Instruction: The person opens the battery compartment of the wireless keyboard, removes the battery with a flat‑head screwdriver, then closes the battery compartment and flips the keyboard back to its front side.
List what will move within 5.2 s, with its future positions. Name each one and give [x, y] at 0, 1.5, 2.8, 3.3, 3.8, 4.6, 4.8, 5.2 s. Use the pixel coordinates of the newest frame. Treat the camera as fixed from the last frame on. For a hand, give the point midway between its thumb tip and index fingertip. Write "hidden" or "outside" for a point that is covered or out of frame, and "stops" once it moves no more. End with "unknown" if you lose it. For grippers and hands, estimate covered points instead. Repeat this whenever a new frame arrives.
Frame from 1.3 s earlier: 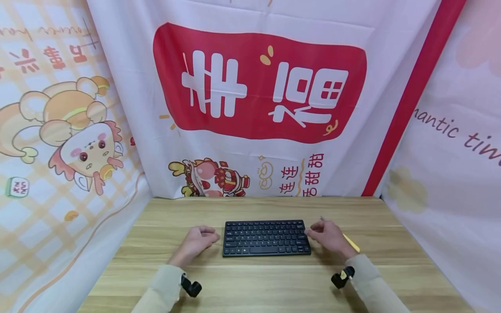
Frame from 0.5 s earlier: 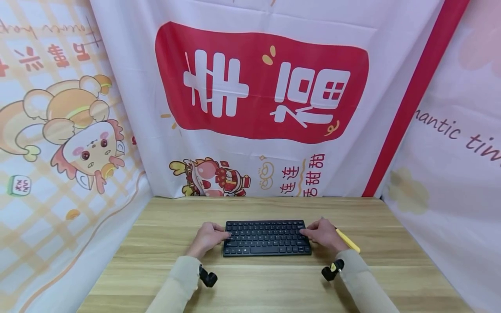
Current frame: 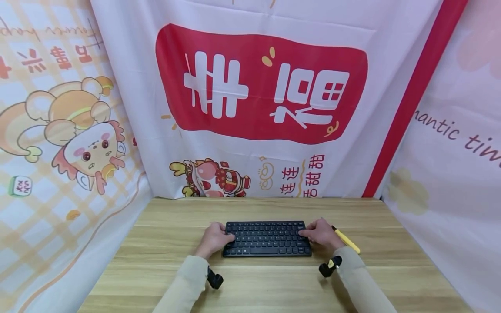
black wireless keyboard: [267, 239] [262, 237] [249, 196] [233, 209] [237, 218] [267, 230] [267, 238] [268, 240]
black battery cover: hidden hidden hidden hidden hidden [294, 210] [293, 218] [293, 222]
left hand: [226, 234] [282, 240] [247, 190] [219, 199] [217, 207] [220, 225] [223, 233] [224, 233]
right hand: [297, 234] [298, 228] [284, 214] [270, 227] [271, 228] [301, 221] [300, 231] [301, 235]

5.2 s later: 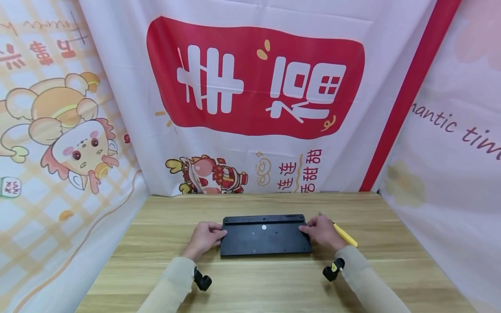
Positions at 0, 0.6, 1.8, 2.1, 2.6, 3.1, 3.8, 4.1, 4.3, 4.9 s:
right hand: [299, 230] [299, 232] [292, 218] [288, 219] stops

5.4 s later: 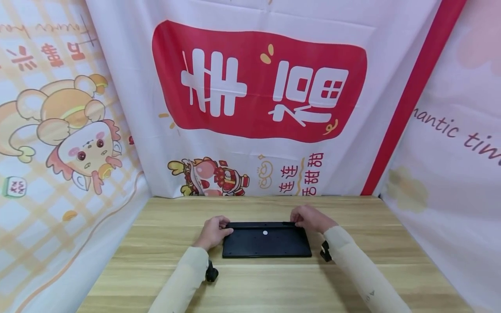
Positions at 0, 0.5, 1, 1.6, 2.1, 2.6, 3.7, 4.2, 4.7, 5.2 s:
yellow-handled screwdriver: [347, 239] [347, 239] [347, 239] [347, 239] [347, 239] [347, 239] [340, 235] [338, 232] [337, 225] [322, 221]
black battery cover: [290, 223] [291, 215] [290, 211] [289, 216] stops
right hand: [290, 224] [291, 214] [290, 210] [289, 215] [301, 209] [332, 220] [333, 236] [334, 235] [333, 228] [316, 224]

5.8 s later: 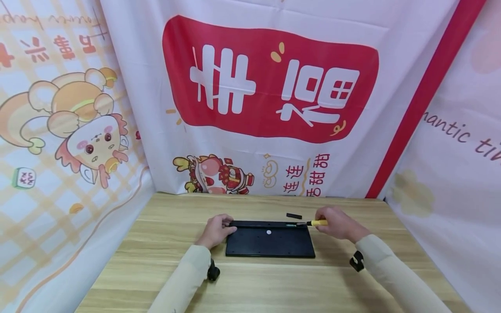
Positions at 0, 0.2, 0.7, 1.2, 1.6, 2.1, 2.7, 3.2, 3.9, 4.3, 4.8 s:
yellow-handled screwdriver: [321, 223] [319, 221] [312, 217] [307, 214] [303, 215] [308, 215] [323, 218] [324, 222] [336, 220] [345, 224] [348, 231]
right hand: [311, 225] [310, 223] [308, 221] [304, 218] [300, 216] [307, 218] [313, 221] [314, 223] [327, 221] [336, 226] [337, 233]

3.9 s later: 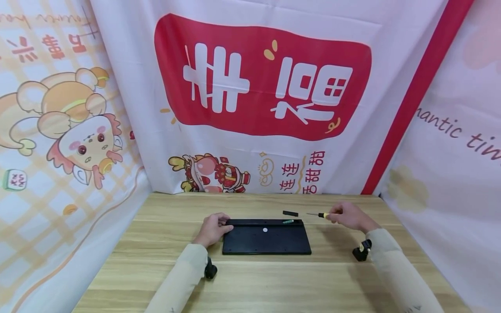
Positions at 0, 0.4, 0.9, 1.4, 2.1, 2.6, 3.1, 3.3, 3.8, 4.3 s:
yellow-handled screwdriver: [330, 217] [339, 221] [343, 227] [343, 232] [339, 233] [348, 241] stops
right hand: [323, 218] [331, 223] [333, 229] [333, 234] [332, 236] [328, 227] [302, 218] [293, 219] [287, 223] [287, 223]

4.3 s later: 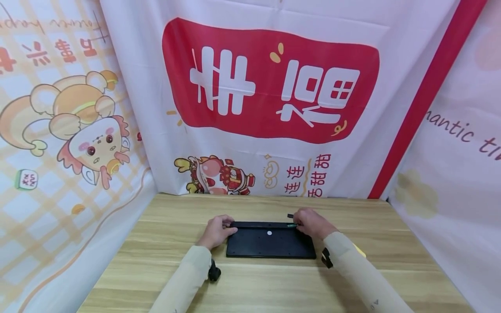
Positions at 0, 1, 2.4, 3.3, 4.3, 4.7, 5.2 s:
green battery: [293, 225] [287, 216] [272, 217] stops
right hand: [292, 226] [287, 216] [271, 218] [287, 210] [292, 216] stops

